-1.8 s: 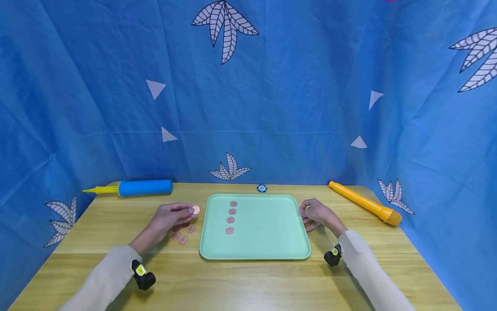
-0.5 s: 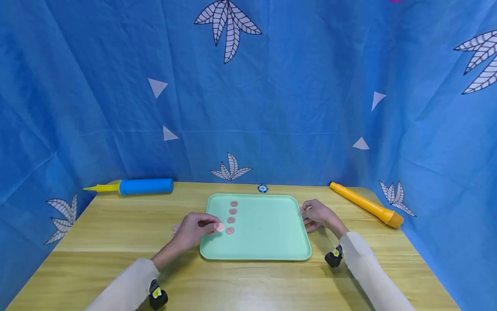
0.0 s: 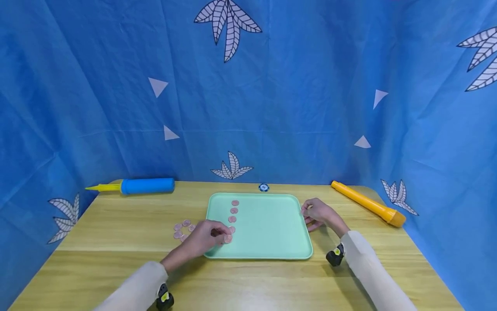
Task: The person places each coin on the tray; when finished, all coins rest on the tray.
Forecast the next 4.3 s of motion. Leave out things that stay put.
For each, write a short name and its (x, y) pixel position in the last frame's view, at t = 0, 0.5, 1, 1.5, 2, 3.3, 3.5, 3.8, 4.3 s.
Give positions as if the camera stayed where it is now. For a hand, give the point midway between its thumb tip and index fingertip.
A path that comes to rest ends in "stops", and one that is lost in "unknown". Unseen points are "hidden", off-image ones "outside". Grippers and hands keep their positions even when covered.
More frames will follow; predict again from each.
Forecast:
left hand: (232, 234) (231, 237) (231, 238) (232, 238) (222, 225) (181, 222) stops

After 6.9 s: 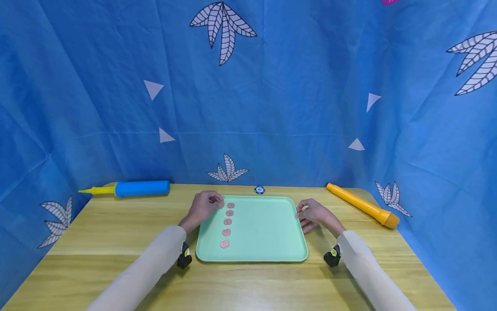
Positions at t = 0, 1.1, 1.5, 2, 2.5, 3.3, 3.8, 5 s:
left hand: (225, 201) (223, 202) (222, 200) (212, 197) (200, 202) (187, 219) (187, 223) (187, 218)

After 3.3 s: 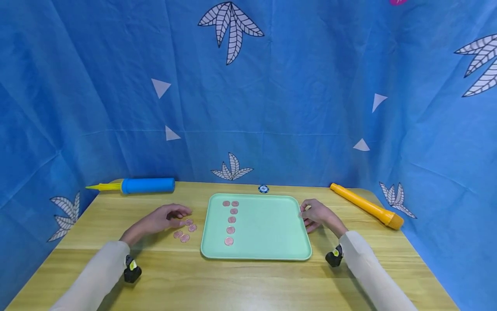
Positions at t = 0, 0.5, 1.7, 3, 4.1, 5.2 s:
copper coin: (189, 223) (188, 222) (187, 219) (220, 206) (224, 211) (224, 211)
left hand: (192, 217) (192, 221) (192, 216) (222, 201) (227, 207) (217, 198)

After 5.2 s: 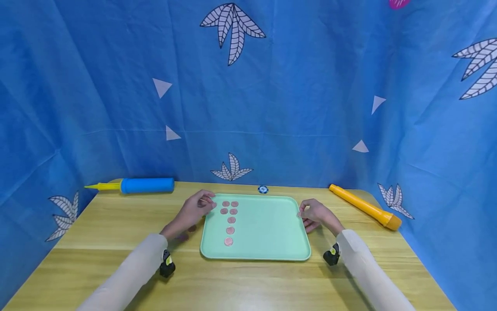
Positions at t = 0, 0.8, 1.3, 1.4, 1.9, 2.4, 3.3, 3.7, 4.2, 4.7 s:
copper coin: (178, 235) (178, 235) (178, 235) (178, 235) (175, 236) (176, 227) (201, 215) (211, 216) (219, 217) (222, 220)
left hand: (217, 198) (195, 214) (182, 233) (182, 233) (181, 233) (182, 225) (205, 212) (214, 211) (223, 214) (224, 216)

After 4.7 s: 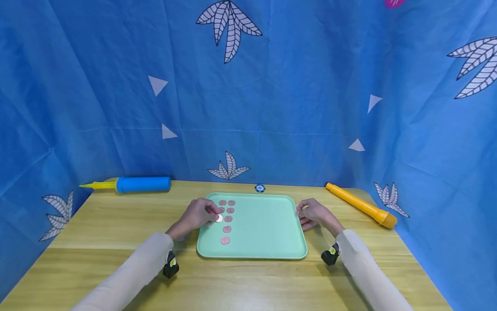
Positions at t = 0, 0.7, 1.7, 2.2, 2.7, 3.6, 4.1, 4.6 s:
copper coin: (188, 227) (188, 227) (188, 227) (188, 227) (188, 227) (187, 223) (186, 220) (197, 216)
left hand: (221, 215) (221, 215) (207, 198) (198, 206) (197, 222) (191, 219) (192, 219) (203, 215)

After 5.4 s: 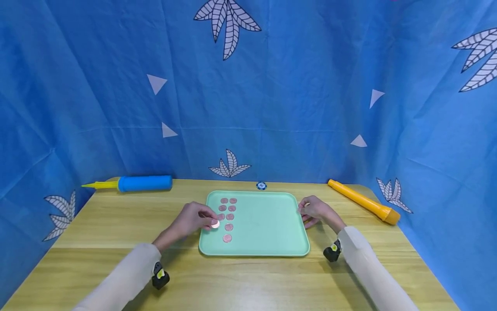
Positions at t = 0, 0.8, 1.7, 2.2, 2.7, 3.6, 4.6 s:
copper coin: (183, 235) (183, 235) (183, 235) (183, 235) (183, 235) (182, 236) (207, 228)
left hand: (220, 219) (220, 221) (217, 211) (200, 211) (184, 221) (187, 235) (210, 225)

